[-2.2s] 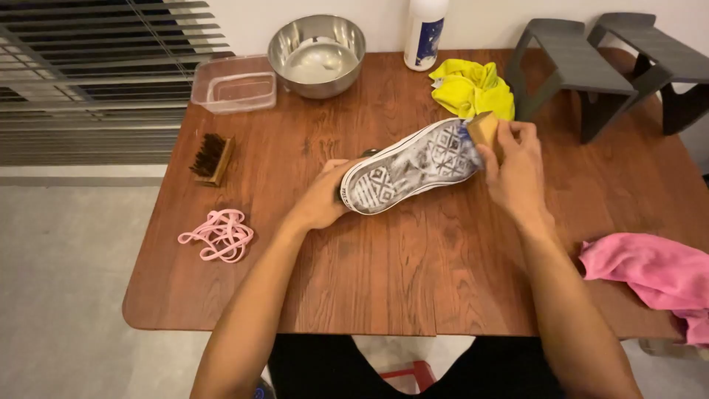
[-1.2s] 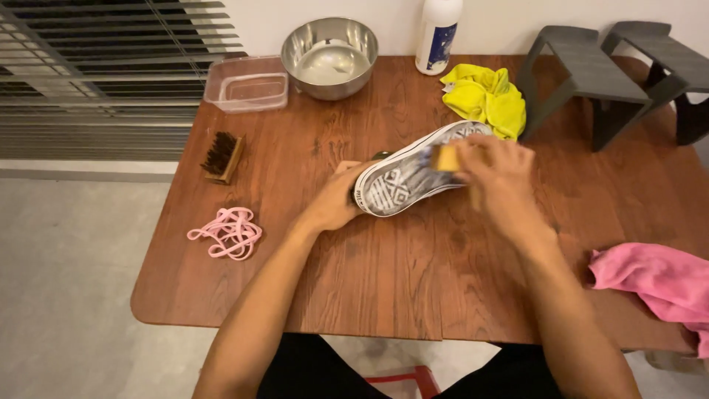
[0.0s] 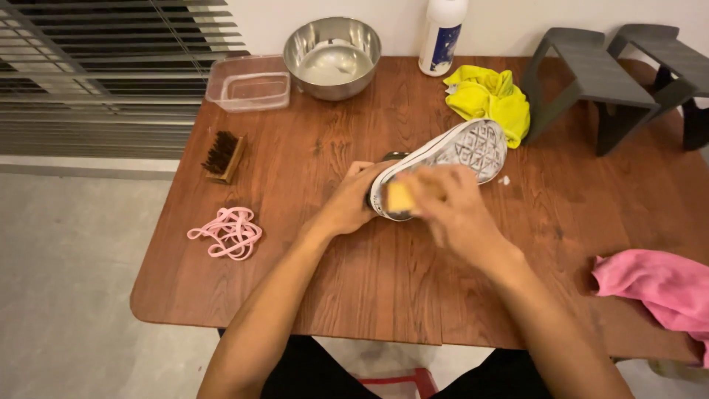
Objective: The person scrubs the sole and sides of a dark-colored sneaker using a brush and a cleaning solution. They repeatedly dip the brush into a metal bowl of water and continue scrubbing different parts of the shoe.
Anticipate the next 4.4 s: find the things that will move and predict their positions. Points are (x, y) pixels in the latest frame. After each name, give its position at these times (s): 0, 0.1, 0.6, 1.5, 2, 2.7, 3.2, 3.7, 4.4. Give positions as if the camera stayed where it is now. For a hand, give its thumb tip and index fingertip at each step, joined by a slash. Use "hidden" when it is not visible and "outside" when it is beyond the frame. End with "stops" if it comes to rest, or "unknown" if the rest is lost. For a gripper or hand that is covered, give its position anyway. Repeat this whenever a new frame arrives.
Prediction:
dark sneaker with white sole: (438, 167) (437, 166) (432, 167) (426, 170) stops
wooden brush with blue bristles: (404, 195) (416, 173) (466, 154) (480, 150) (524, 126) (517, 136) (487, 135) (486, 134) (521, 127)
left hand: (389, 212)/(399, 164) (390, 212)/(399, 165) (386, 213)/(396, 164) (376, 213)/(387, 167) (374, 211)/(389, 168) (364, 208)/(385, 170) stops
right hand: (416, 202)/(408, 174) (429, 187)/(424, 159) (477, 169)/(479, 139) (491, 169)/(490, 138) (528, 143)/(546, 116) (520, 148)/(533, 120) (491, 151)/(505, 119) (494, 147)/(500, 117) (521, 142)/(543, 117)

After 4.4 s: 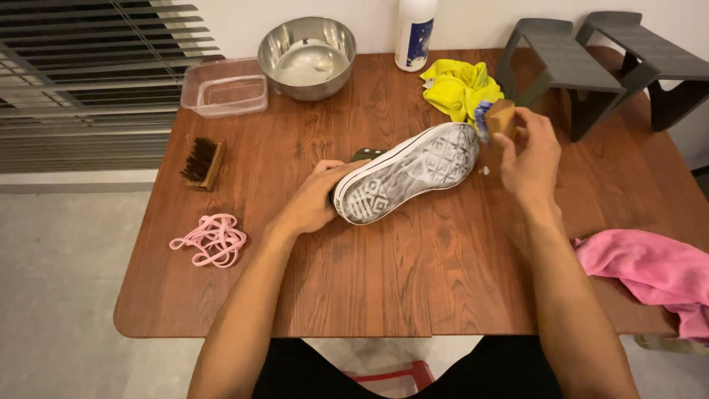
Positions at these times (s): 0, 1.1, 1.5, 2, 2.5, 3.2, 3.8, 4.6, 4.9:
wooden brush with blue bristles: (496, 120) (488, 130) (497, 123) (474, 131) (487, 129) (488, 136) (484, 142) (481, 133) (480, 132)
left hand: (349, 211)/(365, 169) (351, 210)/(365, 165) (349, 210)/(363, 167) (350, 211)/(363, 168) (347, 211)/(362, 168) (347, 210)/(359, 168) (345, 211)/(357, 167) (337, 212)/(353, 171) (337, 212)/(350, 171)
right hand: (497, 134)/(516, 109) (484, 146)/(507, 115) (499, 141)/(512, 109) (476, 144)/(482, 115) (487, 143)/(500, 114) (487, 147)/(504, 122) (485, 153)/(500, 129) (484, 142)/(496, 117) (481, 141)/(492, 116)

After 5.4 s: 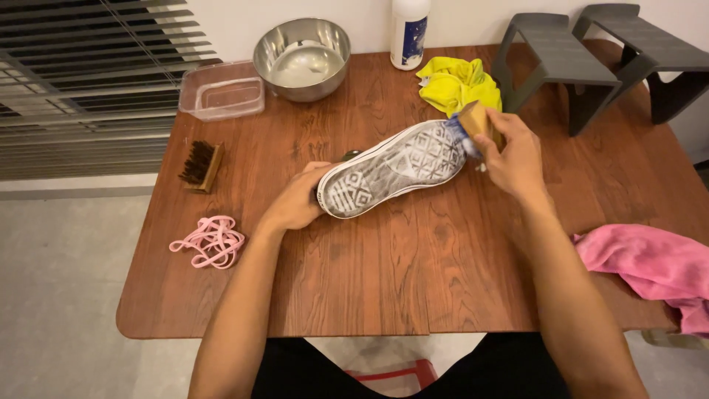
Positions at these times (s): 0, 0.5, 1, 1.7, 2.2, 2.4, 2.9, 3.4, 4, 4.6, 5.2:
wooden brush with blue bristles: (473, 127) (460, 123) (466, 124) (461, 128) (463, 119) (460, 127) (458, 120) (457, 126) (475, 138) (485, 129) (477, 134)
right hand: (476, 135)/(486, 110) (458, 140)/(474, 109) (467, 143)/(485, 113) (469, 140)/(473, 110) (472, 131)/(477, 103) (471, 138)/(469, 111) (465, 133)/(469, 104) (465, 140)/(470, 110) (475, 150)/(492, 123) (481, 148)/(506, 124) (479, 143)/(493, 116)

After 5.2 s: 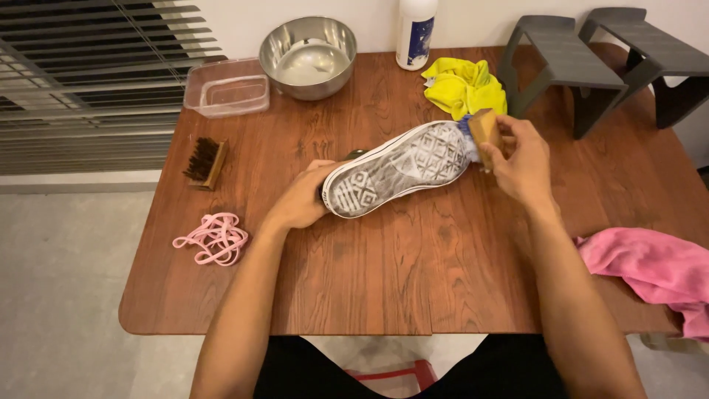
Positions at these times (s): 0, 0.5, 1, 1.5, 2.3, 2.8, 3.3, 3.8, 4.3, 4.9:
wooden brush with blue bristles: (482, 135) (483, 133) (481, 131) (476, 134) (474, 129) (460, 132) (450, 124) (458, 127) (481, 135) (479, 137)
right hand: (484, 144)/(499, 118) (490, 140)/(496, 114) (488, 137)/(494, 109) (485, 140)/(491, 112) (479, 137)/(488, 109) (470, 144)/(472, 116) (458, 140)/(464, 107) (467, 140)/(469, 110) (482, 145)/(496, 115) (478, 151)/(496, 122)

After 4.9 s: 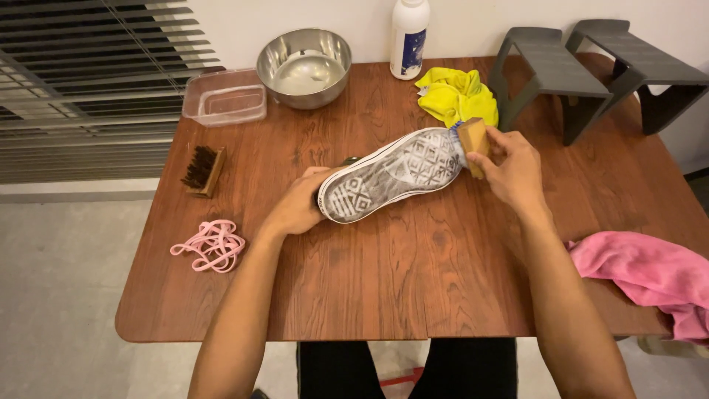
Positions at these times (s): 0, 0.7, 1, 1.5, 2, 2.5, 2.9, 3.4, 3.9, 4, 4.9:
wooden brush with blue bristles: (471, 144) (464, 159) (459, 155) (453, 131) (404, 163) (401, 162) (387, 161) (372, 166) (363, 192) (386, 156) (394, 157)
left hand: (334, 217)/(348, 172) (335, 216)/(349, 170) (336, 214)/(348, 168) (336, 216)/(347, 173) (343, 217)/(352, 172) (344, 217)/(352, 172) (351, 218)/(356, 171) stops
right hand: (470, 157)/(487, 129) (469, 171)/(479, 139) (466, 170)/(471, 136) (463, 144)/(465, 112) (421, 173)/(406, 163) (432, 168)/(413, 149) (414, 176)/(397, 155) (397, 182)/(380, 174) (386, 204)/(367, 200) (405, 173)/(391, 154) (405, 175)/(401, 147)

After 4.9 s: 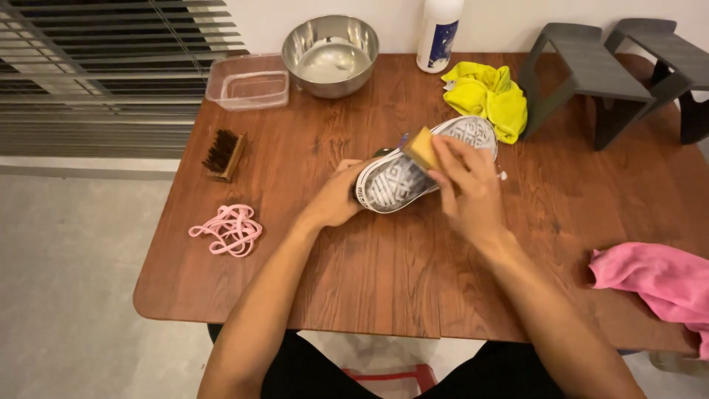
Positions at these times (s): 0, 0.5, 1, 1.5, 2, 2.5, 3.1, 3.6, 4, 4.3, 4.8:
dark sneaker with white sole: (425, 163) (427, 164) (426, 162) (424, 172) (426, 172) (429, 174) (432, 175) (426, 181) (422, 174) (419, 174) (411, 191)
wooden brush with blue bristles: (422, 151) (412, 149) (412, 193) (479, 134) (428, 166) (431, 166) (415, 183) (484, 143) (474, 146) (450, 158) (490, 126)
left hand: (374, 209)/(381, 163) (376, 209)/(383, 165) (374, 210)/(382, 162) (367, 209)/(388, 166) (360, 207)/(391, 166) (362, 207)/(396, 168) (364, 209)/(399, 172) (363, 206)/(396, 165) (354, 213)/(387, 166) (369, 159)/(383, 154) (378, 178)/(386, 163)
right hand: (433, 171)/(431, 142) (422, 171)/(422, 144) (425, 203)/(416, 185) (491, 153)/(494, 114) (444, 181)/(426, 158) (448, 181)/(429, 165) (434, 192)/(411, 183) (499, 154)/(499, 119) (477, 169)/(487, 123) (458, 181)/(459, 144) (495, 146)/(501, 101)

